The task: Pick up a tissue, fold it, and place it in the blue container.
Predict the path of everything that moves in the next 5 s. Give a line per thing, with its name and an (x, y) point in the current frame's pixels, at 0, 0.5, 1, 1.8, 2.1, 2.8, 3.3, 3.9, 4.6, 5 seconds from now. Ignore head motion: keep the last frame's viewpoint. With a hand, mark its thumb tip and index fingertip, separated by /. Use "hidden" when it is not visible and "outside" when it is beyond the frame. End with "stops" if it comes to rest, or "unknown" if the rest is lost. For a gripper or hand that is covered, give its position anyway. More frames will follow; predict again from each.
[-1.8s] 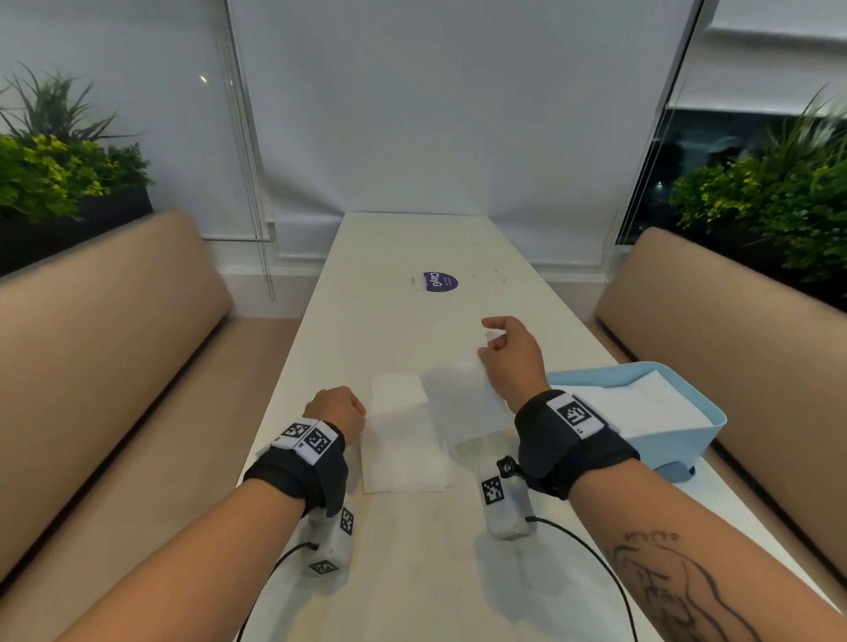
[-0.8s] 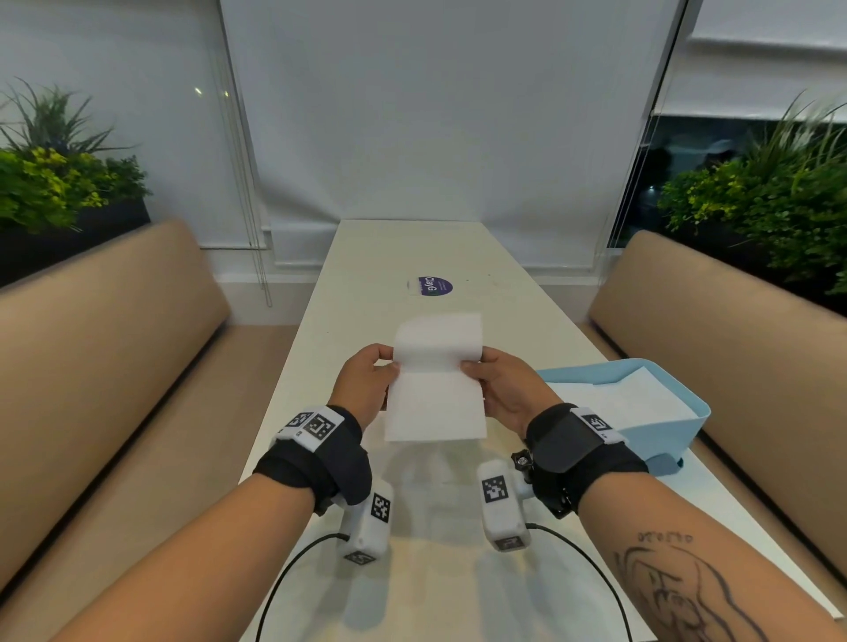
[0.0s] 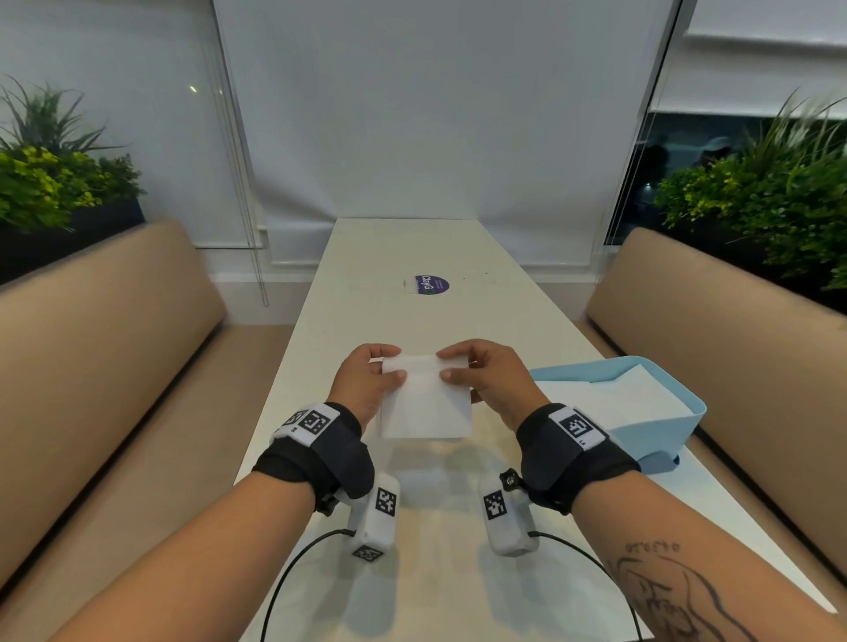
white tissue: (426, 397) (424, 396) (417, 403) (421, 415) (426, 420) (497, 377) (637, 357) (635, 400) (632, 397) (630, 395)
left hand: (403, 376)/(402, 355) (398, 372)/(393, 349) (401, 374)/(398, 353) (411, 369)/(408, 359) (418, 373)/(418, 378) (479, 347)/(473, 337) (603, 359)/(600, 343) (614, 406)/(603, 398) (445, 363)/(457, 363) (354, 410)/(354, 411)
right hand: (442, 370)/(440, 354) (440, 365)/(440, 358) (423, 399)/(433, 369) (431, 382)/(438, 383) (423, 374)/(432, 380) (516, 370)/(515, 374) (640, 349)/(661, 343) (663, 390)/(657, 396) (518, 387)/(541, 386) (423, 411)/(447, 415)

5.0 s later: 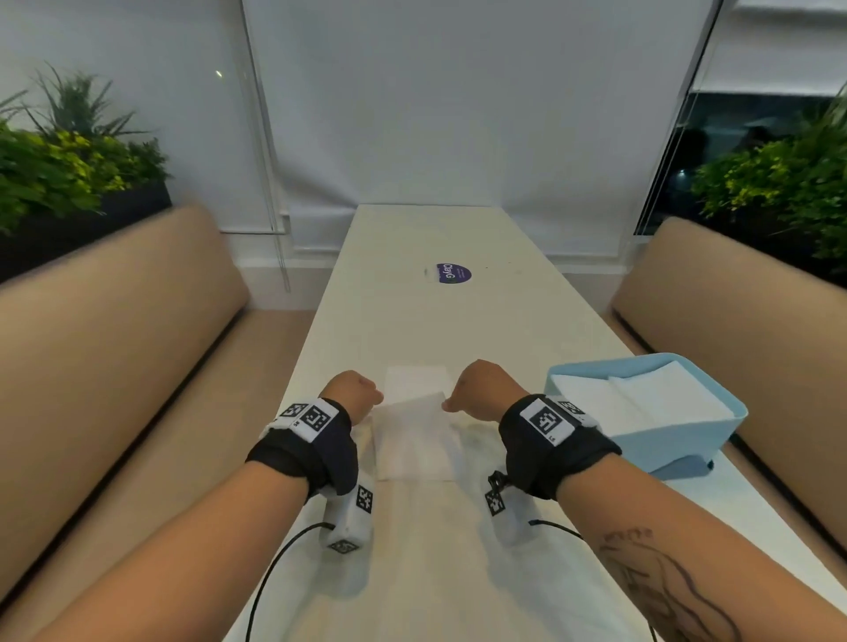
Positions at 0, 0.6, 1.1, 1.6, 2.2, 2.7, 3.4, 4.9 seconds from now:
white tissue: (414, 434) (400, 414) (421, 386) (421, 404) (425, 406) (428, 415) (432, 411) (558, 336)
left hand: (373, 399)/(374, 400) (378, 383)/(368, 366) (399, 375)/(402, 375) (389, 378)/(402, 367) (392, 369)/(403, 369) (404, 386)/(408, 369) (425, 392)/(424, 386) (542, 333)/(513, 302)
right hand: (443, 403)/(468, 408) (423, 392)/(428, 386) (435, 382)/(431, 371) (466, 379)/(445, 375) (466, 366)/(447, 375) (434, 370)/(440, 378) (433, 374)/(441, 379) (584, 325)/(607, 317)

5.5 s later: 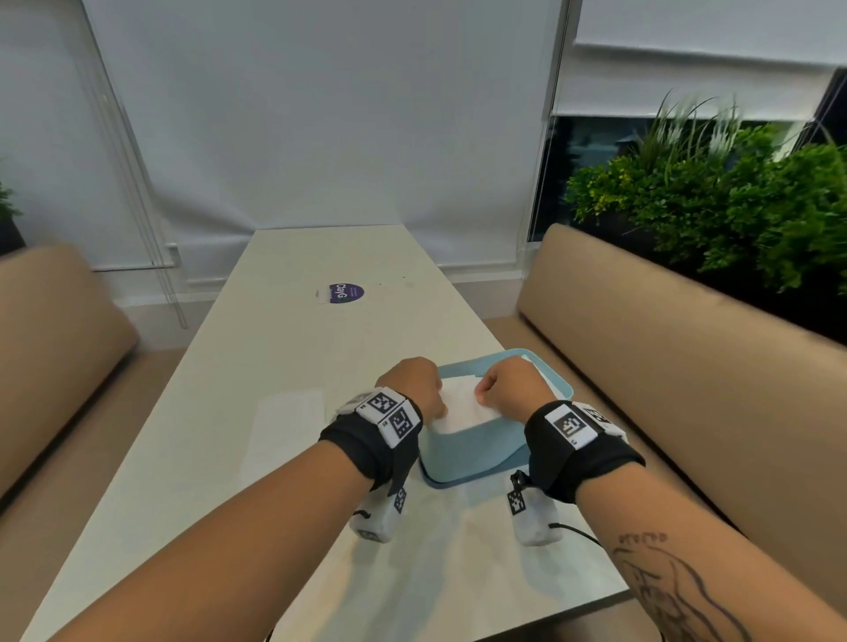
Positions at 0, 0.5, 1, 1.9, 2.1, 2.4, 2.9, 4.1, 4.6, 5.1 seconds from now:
white tissue: (462, 404) (458, 407) (479, 397) stops
white tissue: (283, 432) (283, 432) (283, 432) (283, 432) (278, 458) (276, 453) (274, 440) (274, 416) (274, 438) (274, 436)
left hand: (441, 402)/(433, 383) (438, 396)/(424, 383) (288, 390)/(281, 405) (244, 454)/(237, 456) (245, 453)/(237, 454) (246, 437)/(233, 438) (243, 417)/(230, 423) (247, 398)/(247, 416) (224, 422)/(234, 410) (247, 403)/(246, 398)
right hand: (487, 386)/(486, 399) (476, 405)/(476, 400) (335, 380)/(349, 383) (308, 447)/(318, 441) (302, 447)/(314, 437) (299, 446)/(313, 439) (296, 446)/(310, 445) (279, 414)/(280, 390) (323, 410)/(294, 409) (325, 406)/(295, 405)

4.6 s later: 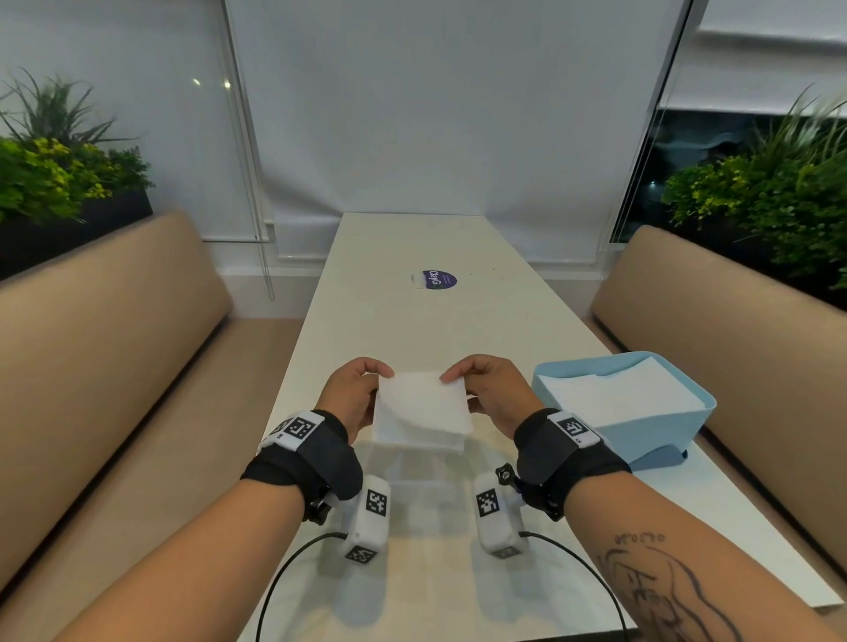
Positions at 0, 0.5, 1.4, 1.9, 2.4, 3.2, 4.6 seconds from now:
white tissue: (421, 409) (421, 407) (427, 426) (453, 396) (570, 347) (650, 385) (640, 385)
left hand: (374, 389)/(389, 379) (395, 375)/(398, 370) (416, 368)/(416, 377) (433, 334)/(438, 350) (533, 346)/(506, 308) (626, 408)/(626, 389) (384, 408)/(376, 414)
right hand: (463, 389)/(444, 385) (466, 386)/(445, 381) (419, 370)/(428, 380) (486, 354)/(493, 362) (585, 351)/(600, 330) (665, 382)/(653, 380) (431, 419)/(439, 416)

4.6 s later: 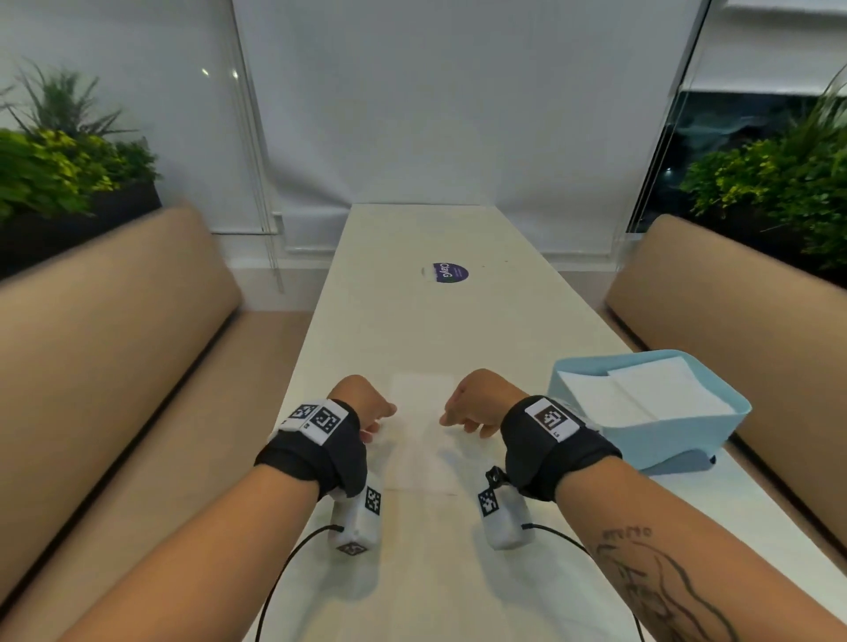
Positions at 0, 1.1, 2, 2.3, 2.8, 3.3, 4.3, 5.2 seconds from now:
white tissue: (418, 432) (416, 429) (417, 393) (427, 400) (432, 397) (438, 413) (434, 420) (504, 352)
left hand: (394, 409)/(386, 415) (401, 408)/(388, 408) (396, 373)/(393, 377) (388, 351)/(403, 387) (419, 374)/(414, 370) (400, 385)/(412, 377) (427, 377)/(427, 381) (508, 330)/(486, 298)
right hand: (443, 421)/(452, 417) (436, 441)/(445, 430) (431, 373)/(424, 376) (441, 355)/(428, 355) (444, 383)/(436, 372) (479, 381)/(461, 378) (451, 390)/(457, 368) (540, 356)/(548, 336)

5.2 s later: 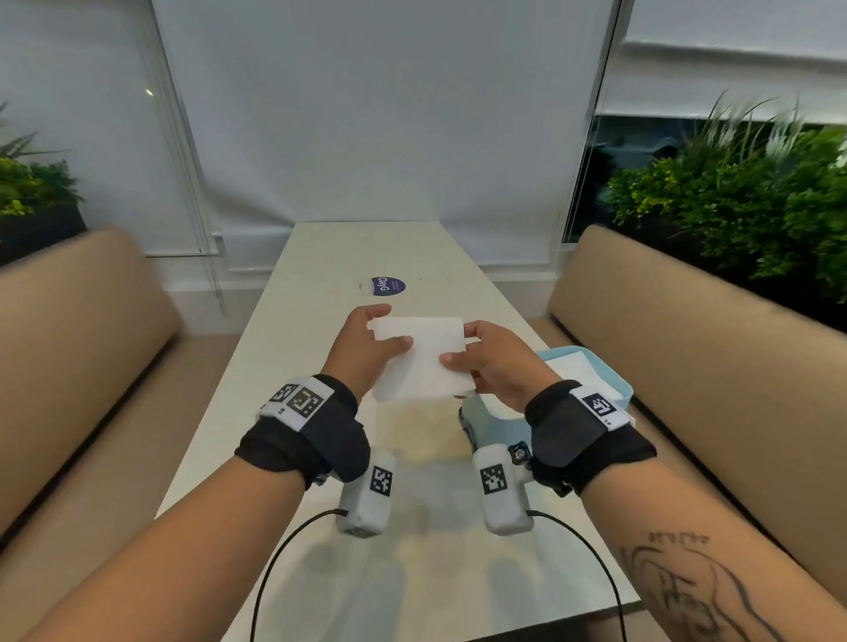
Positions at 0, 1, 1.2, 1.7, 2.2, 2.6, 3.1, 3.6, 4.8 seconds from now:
white tissue: (422, 357) (512, 398) (531, 397) (521, 402) (562, 389) stops
white tissue: hidden (340, 434) (340, 434) (340, 434) (340, 434) (340, 434) (329, 447) (329, 454) (348, 413)
left hand: (407, 334)/(389, 306) (484, 391)/(483, 377) (525, 402)/(525, 382) (502, 409)/(494, 399) (394, 358)/(387, 364) (316, 417)/(303, 426) (315, 435)/(309, 429) (319, 436)/(307, 417) (302, 397)/(318, 393)
right hand: (439, 357)/(446, 338) (545, 392)/(549, 398) (559, 376)/(543, 371) (549, 403)/(558, 392) (449, 367)/(454, 367) (363, 429)/(378, 424) (357, 434)/(364, 429) (346, 419)/(354, 418) (396, 381)/(367, 380)

